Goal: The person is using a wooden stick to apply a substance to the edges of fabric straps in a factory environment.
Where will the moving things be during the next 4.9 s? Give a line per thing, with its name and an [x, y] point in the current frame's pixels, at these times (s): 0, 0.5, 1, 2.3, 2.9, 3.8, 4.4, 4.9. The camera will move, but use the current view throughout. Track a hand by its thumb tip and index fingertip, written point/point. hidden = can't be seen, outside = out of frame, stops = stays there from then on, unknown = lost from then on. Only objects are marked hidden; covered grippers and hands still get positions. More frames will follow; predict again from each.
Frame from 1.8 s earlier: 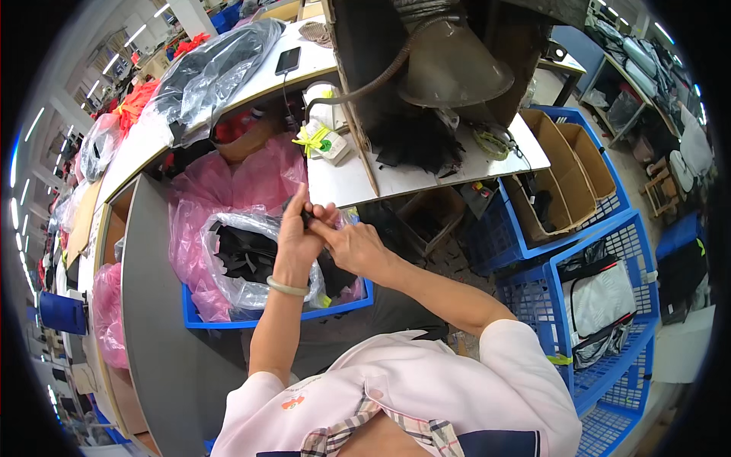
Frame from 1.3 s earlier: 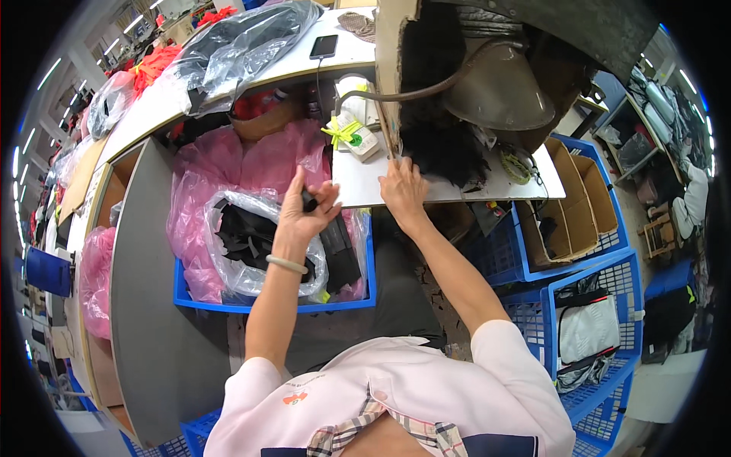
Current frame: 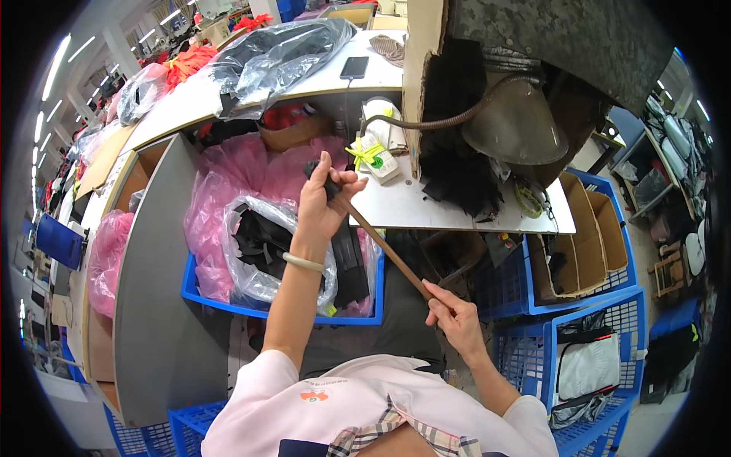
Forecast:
wooden stick: [383, 244] [355, 201] [359, 220] [410, 187] [404, 150] stops
black fabric sleeve: [323, 181] [334, 176] [311, 168] [366, 194] [380, 276] [335, 300] [237, 288] [210, 248]
left hand: [318, 155]/[329, 177] [343, 164]/[342, 194] [328, 164]/[339, 189] [355, 199]/[366, 201] [380, 291]/[389, 292] [340, 299]/[352, 306] [244, 285]/[238, 269] [220, 236]/[228, 228]
right hand: [434, 304]/[429, 284] [396, 270]/[386, 249] [402, 284]/[393, 263] [428, 247]/[426, 225] [377, 256]/[381, 249] [332, 281]/[331, 281] [262, 260]/[268, 258] [252, 216]/[257, 227]

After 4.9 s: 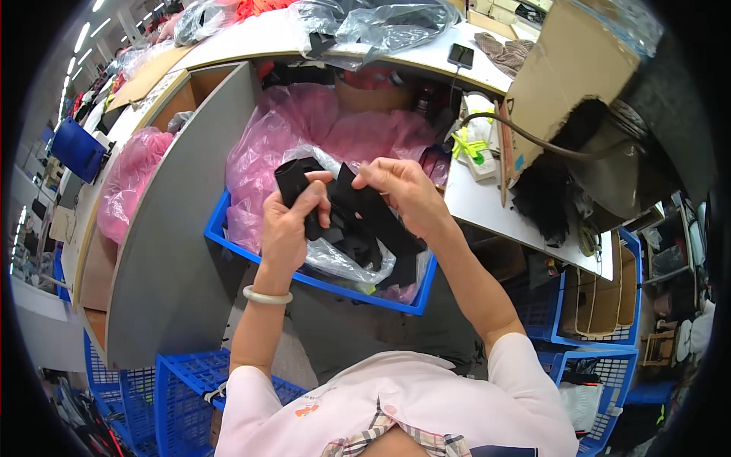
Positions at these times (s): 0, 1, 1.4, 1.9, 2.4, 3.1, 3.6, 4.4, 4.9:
black fabric sleeve: [299, 197] [459, 206] [437, 216] [430, 214] [418, 197] [431, 196] [490, 242] [452, 270] [425, 256]
black webbing strap: [383, 223] [498, 239] [499, 262] [489, 260] [447, 248] [435, 216] [489, 249] [448, 269] [428, 248]
left hand: [320, 186]/[328, 178] [480, 209]/[478, 217] [453, 190]/[463, 199] [444, 193]/[451, 195] [439, 190]/[435, 183] [464, 190]/[461, 193] [510, 246]/[507, 259] [464, 278]/[472, 289] [437, 251]/[441, 261]
right hand: [366, 174]/[364, 187] [490, 241]/[493, 237] [492, 261]/[500, 261] [483, 257]/[491, 259] [430, 277]/[439, 245] [446, 268]/[448, 250] [520, 231]/[521, 225] [459, 195]/[464, 210] [446, 218]/[450, 213]

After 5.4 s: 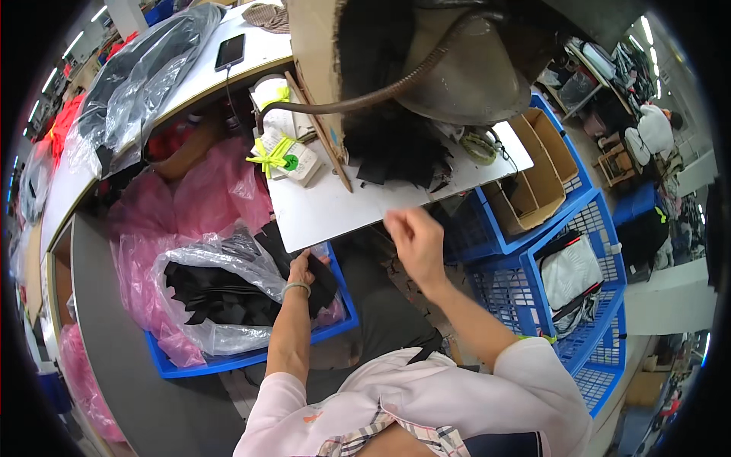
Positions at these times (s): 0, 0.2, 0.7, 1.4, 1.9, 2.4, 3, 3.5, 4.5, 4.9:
black fabric sleeve: hidden hidden [393, 190] [440, 208] [420, 246] [406, 264] [378, 286] [369, 278] [392, 248] [402, 252]
left hand: [308, 247]/[313, 247] [310, 251]/[303, 246] [371, 156]/[366, 132] [401, 171]/[393, 168] [412, 223]/[415, 232] [394, 240]/[403, 250] [389, 303]/[368, 279] [368, 282]/[365, 272] [385, 256]/[385, 254] [389, 254]/[392, 259]
right hand: [389, 220]/[392, 214] [384, 155]/[402, 143] [409, 186]/[417, 175] [450, 200]/[454, 206] [440, 282]/[441, 268] [439, 274]/[423, 267] [400, 281]/[398, 277] [384, 277]/[383, 269] [408, 250]/[414, 236] [415, 261]/[412, 231]

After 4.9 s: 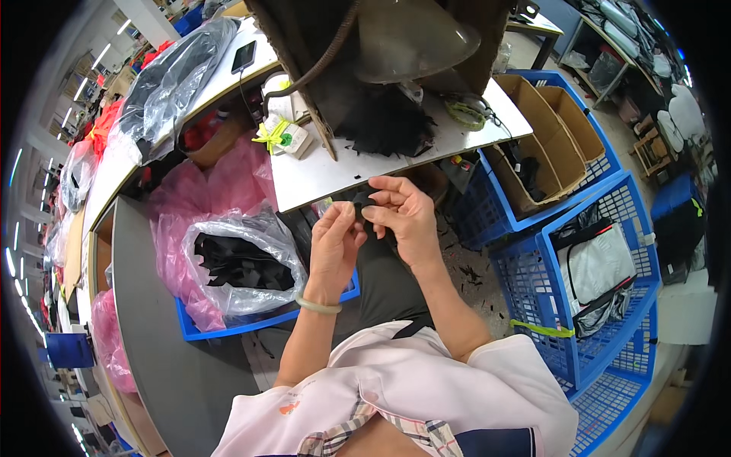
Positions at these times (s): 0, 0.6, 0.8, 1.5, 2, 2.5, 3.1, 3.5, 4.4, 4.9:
black fabric sleeve: [363, 203] [358, 219] [350, 203] [344, 212] [328, 210] [314, 213] [314, 209] [320, 211] [263, 238] [272, 227]
left hand: [350, 205]/[355, 211] [337, 206]/[342, 220] [332, 202]/[338, 215] [328, 213]/[330, 190] [306, 212]/[311, 213] [300, 214]/[306, 210] [296, 224]/[302, 197] [299, 226]/[314, 207] [283, 226]/[302, 224] [250, 199]/[274, 219]
right hand: [372, 211]/[374, 185] [378, 221]/[362, 192] [363, 223]/[354, 183] [356, 208]/[342, 189] [345, 209]/[345, 194] [330, 217]/[333, 203] [345, 201]/[347, 186] [342, 210]/[338, 190] [291, 248]/[291, 286] [285, 229]/[283, 229]

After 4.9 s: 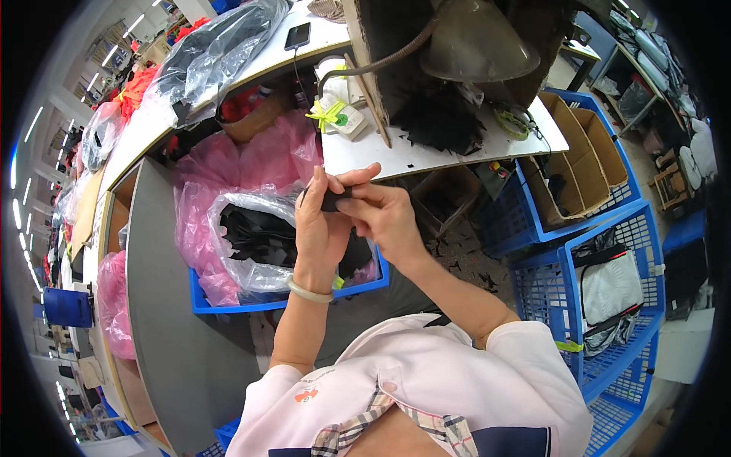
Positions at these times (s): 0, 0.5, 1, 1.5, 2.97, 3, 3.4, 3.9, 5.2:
wooden stick: [370, 102] [370, 102] [370, 102] [370, 102] [344, 189] [347, 200] [326, 193] [317, 157] [365, 111]
black fabric sleeve: [331, 200] [315, 181] [330, 192] [327, 174] [294, 151] [277, 153] [250, 129] [288, 135] [349, 187]
left hand: [314, 168]/[336, 192] [343, 168]/[348, 192] [329, 163]/[337, 187] [339, 156]/[339, 179] [311, 127]/[317, 155] [290, 124]/[299, 151] [282, 119]/[286, 147] [317, 129]/[323, 161] [368, 211]/[357, 224]
right hand: [344, 204]/[340, 205] [347, 212]/[334, 190] [356, 213]/[338, 200] [350, 199]/[349, 196] [412, 233]/[406, 228] [423, 243]/[417, 237] [389, 240]/[383, 232] [392, 218]/[387, 209] [353, 174]/[356, 164]

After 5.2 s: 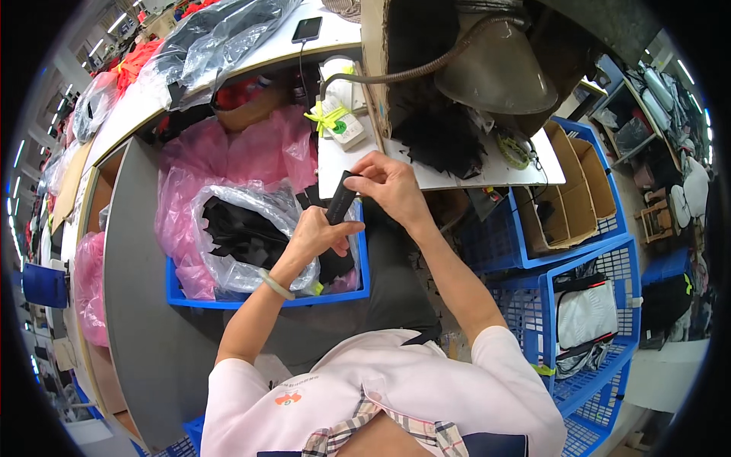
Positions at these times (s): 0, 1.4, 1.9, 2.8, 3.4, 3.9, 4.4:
black fabric sleeve: [342, 199] [205, 291] [198, 258] [226, 245] [260, 258] [270, 239] [293, 231]
black webbing strap: hidden [218, 255] [220, 251] [306, 141] [298, 247] [354, 240] [354, 242]
left hand: [358, 226]/[345, 237] [213, 279]/[207, 271] [200, 242]/[207, 245] [235, 237]/[230, 242] [286, 249]/[288, 247] [270, 208]/[285, 228] [281, 198]/[295, 212]
right hand: [349, 187]/[352, 177] [219, 258]/[230, 255] [207, 236]/[212, 243] [306, 132]/[309, 141] [303, 257]/[306, 250] [340, 254]/[339, 240] [338, 246]/[334, 241]

